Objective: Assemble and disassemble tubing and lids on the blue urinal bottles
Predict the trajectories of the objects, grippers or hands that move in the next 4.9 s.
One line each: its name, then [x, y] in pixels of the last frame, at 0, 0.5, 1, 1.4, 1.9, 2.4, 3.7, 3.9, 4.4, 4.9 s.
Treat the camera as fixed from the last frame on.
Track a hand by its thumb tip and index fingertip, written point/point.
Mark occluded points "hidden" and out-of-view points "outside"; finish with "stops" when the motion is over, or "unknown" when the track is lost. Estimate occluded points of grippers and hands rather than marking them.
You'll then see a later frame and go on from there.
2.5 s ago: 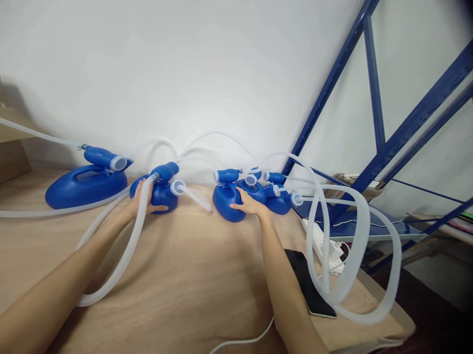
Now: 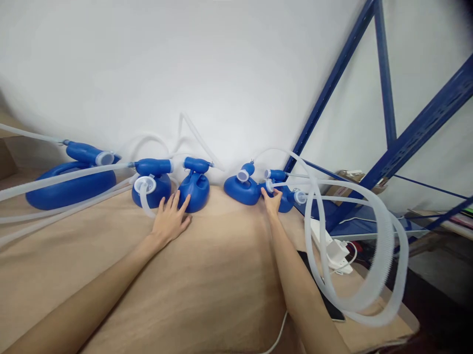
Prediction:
blue urinal bottle with tube and receiver: [242, 190] [226, 188] stops
blue urinal bottle: [282, 200] [275, 195] [276, 196] [264, 200] [261, 214] [254, 226] [244, 245] [242, 247] [237, 246] [236, 245]
blue receiver cup with white cap: [277, 176] [278, 176] [277, 175] [274, 176] [269, 183] [267, 189] [263, 208] stops
long translucent corrugated tube: [395, 305] [392, 313] [395, 318] outside outside outside [335, 301] stops
translucent round lid: [301, 197] [301, 197] [294, 196] [266, 192] [252, 200] [232, 212] [210, 218] [207, 220] [209, 221] [211, 223]
left hand: [188, 214]/[189, 195] [184, 215]/[189, 196] [185, 215]/[188, 196] [184, 215]/[189, 200] [160, 243]/[169, 237] [182, 278]/[192, 266] [206, 231]/[215, 217] [200, 232]/[214, 215] [233, 216]/[217, 226] [211, 198]/[214, 218]
right hand: [261, 188]/[273, 187] [270, 192]/[269, 193] [293, 194]/[297, 191] [264, 196]/[267, 188] [244, 223]/[241, 202] [231, 221]/[226, 218] [223, 215]/[217, 213] [222, 209]/[218, 196] [218, 215]/[213, 211] [206, 239]/[210, 215]

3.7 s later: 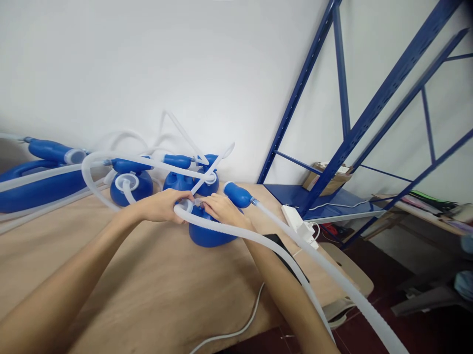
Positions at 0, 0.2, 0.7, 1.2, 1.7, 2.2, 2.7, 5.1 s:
translucent round lid: [186, 206] [183, 209] [184, 209] [185, 210] [183, 211] [184, 208] [184, 209] [54, 301]
left hand: [183, 220]/[194, 207] [177, 221]/[192, 206] [209, 204]/[195, 215] [187, 188]/[192, 208] [183, 200]/[188, 210] [188, 184]/[186, 203] [187, 195]/[184, 204] [171, 202]/[160, 202]
right hand: [201, 206]/[197, 205] [200, 200]/[197, 189] [197, 205]/[193, 203] [186, 229]/[190, 207] [184, 231]/[191, 210] [185, 229]/[193, 211] stops

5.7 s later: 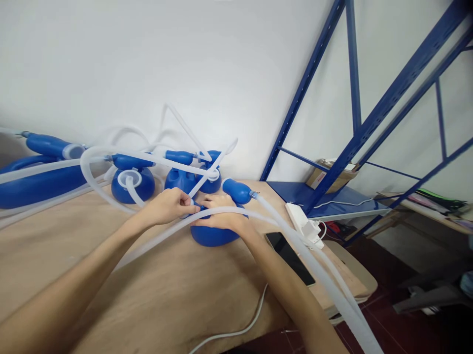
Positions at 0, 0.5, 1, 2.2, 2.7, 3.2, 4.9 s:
blue urinal bottle: [217, 226] [218, 224] [218, 224] [217, 223] [215, 223] [213, 222] [222, 217]
blue receiver cup with white cap: [237, 191] [237, 191] [237, 191] [237, 191] [237, 191] [237, 191] [213, 196]
long translucent corrugated tube: [281, 228] [281, 228] [281, 228] [256, 208] [253, 214] [250, 214] outside
translucent round lid: [53, 303] [53, 303] [53, 303] [84, 317] [38, 304] [63, 284] [99, 302]
white gasket ring: [189, 203] [180, 205] [146, 227] stops
left hand: [201, 209]/[184, 216] [183, 210]/[163, 213] unknown
right hand: [192, 221]/[198, 208] [193, 224]/[200, 209] [189, 221]/[200, 205] [190, 221]/[199, 203] [191, 225]/[193, 205] [224, 213]/[225, 221] [225, 200]/[226, 182]

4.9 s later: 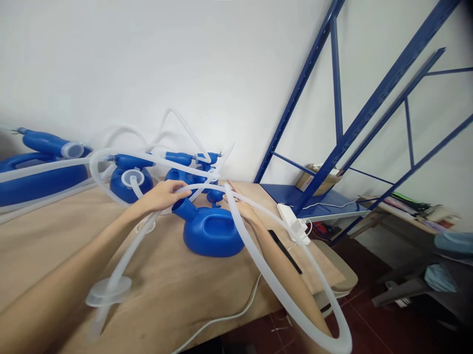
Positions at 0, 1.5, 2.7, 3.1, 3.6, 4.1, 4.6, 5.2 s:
blue receiver cup with white cap: [216, 195] [339, 83] [265, 157] [252, 161] [246, 155] [217, 174] [233, 170] [232, 163]
long translucent corrugated tube: [325, 339] [194, 308] [187, 310] [188, 308] [191, 310] [123, 300] [127, 293] [165, 292]
translucent round lid: [109, 291] [168, 223] stops
left hand: [194, 193]/[190, 195] [196, 214]/[196, 204] [151, 155]/[166, 171] [180, 175]/[179, 174] [196, 178]/[192, 166] [198, 178]/[197, 168] [203, 177]/[186, 174] [202, 170]/[196, 183]
right hand: [223, 199]/[223, 183] [284, 135]/[307, 119] [213, 166]/[230, 160] [248, 169]/[239, 161] [255, 152]/[235, 153] [250, 158]/[236, 162] [234, 179]/[241, 162] [231, 175]/[242, 155]

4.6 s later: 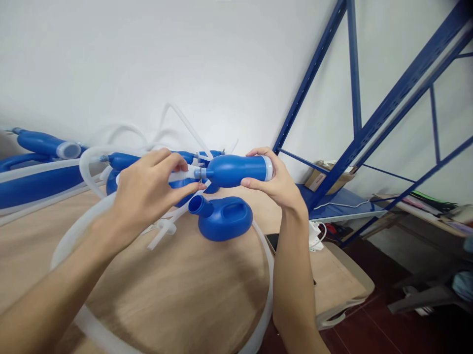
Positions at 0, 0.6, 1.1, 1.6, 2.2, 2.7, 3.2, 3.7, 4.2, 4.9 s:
blue receiver cup with white cap: [236, 170] [235, 162] [234, 162] [233, 167] [218, 175] [218, 176] [224, 176] [222, 184] [232, 187] [222, 184]
long translucent corrugated tube: [100, 332] [151, 327] [169, 322] [166, 320] [156, 329] [158, 328] [135, 329] [90, 339] [261, 325] [261, 325]
left hand: [202, 178]/[183, 175] [201, 170]/[194, 185] [196, 168]/[181, 181] [199, 176]/[189, 162] [200, 185]/[185, 186] [207, 187]/[192, 186] [209, 187]/[194, 193] [216, 200]/[186, 204] [197, 207]/[181, 212] [189, 199]/[193, 197]
right hand: [239, 181]/[247, 160] [234, 176]/[248, 152] [235, 174]/[246, 152] [232, 179]/[244, 156] [218, 187]/[227, 162] [219, 186]/[227, 163] [220, 182]/[236, 160] [220, 194]/[228, 169] [234, 200]/[234, 174] [233, 179]/[227, 177]

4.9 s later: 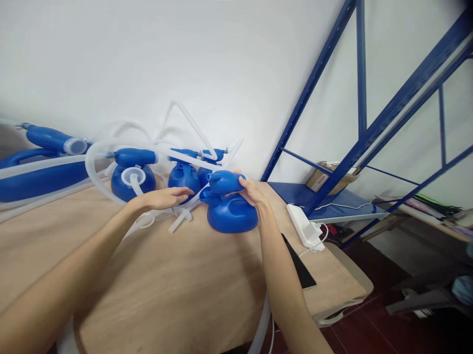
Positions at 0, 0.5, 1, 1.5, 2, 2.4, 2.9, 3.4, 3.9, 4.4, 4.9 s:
blue receiver cup with white cap: [225, 183] [222, 201] [218, 195] [208, 177] [207, 179] [211, 180] [218, 179] [205, 179] [207, 180] [207, 185] [208, 187]
long translucent corrugated tube: [262, 325] [262, 325] [262, 325] [87, 328] [89, 323] [91, 320] [78, 325] stops
right hand: [236, 177]/[230, 175] [232, 194]/[226, 189] [232, 182]/[222, 181] [222, 174]/[218, 171] [211, 178]/[220, 170] [212, 179]/[220, 170] [224, 175]/[225, 168] [224, 163]/[217, 162] [233, 156]/[221, 166] [226, 160]/[218, 161] [227, 168]/[212, 160]

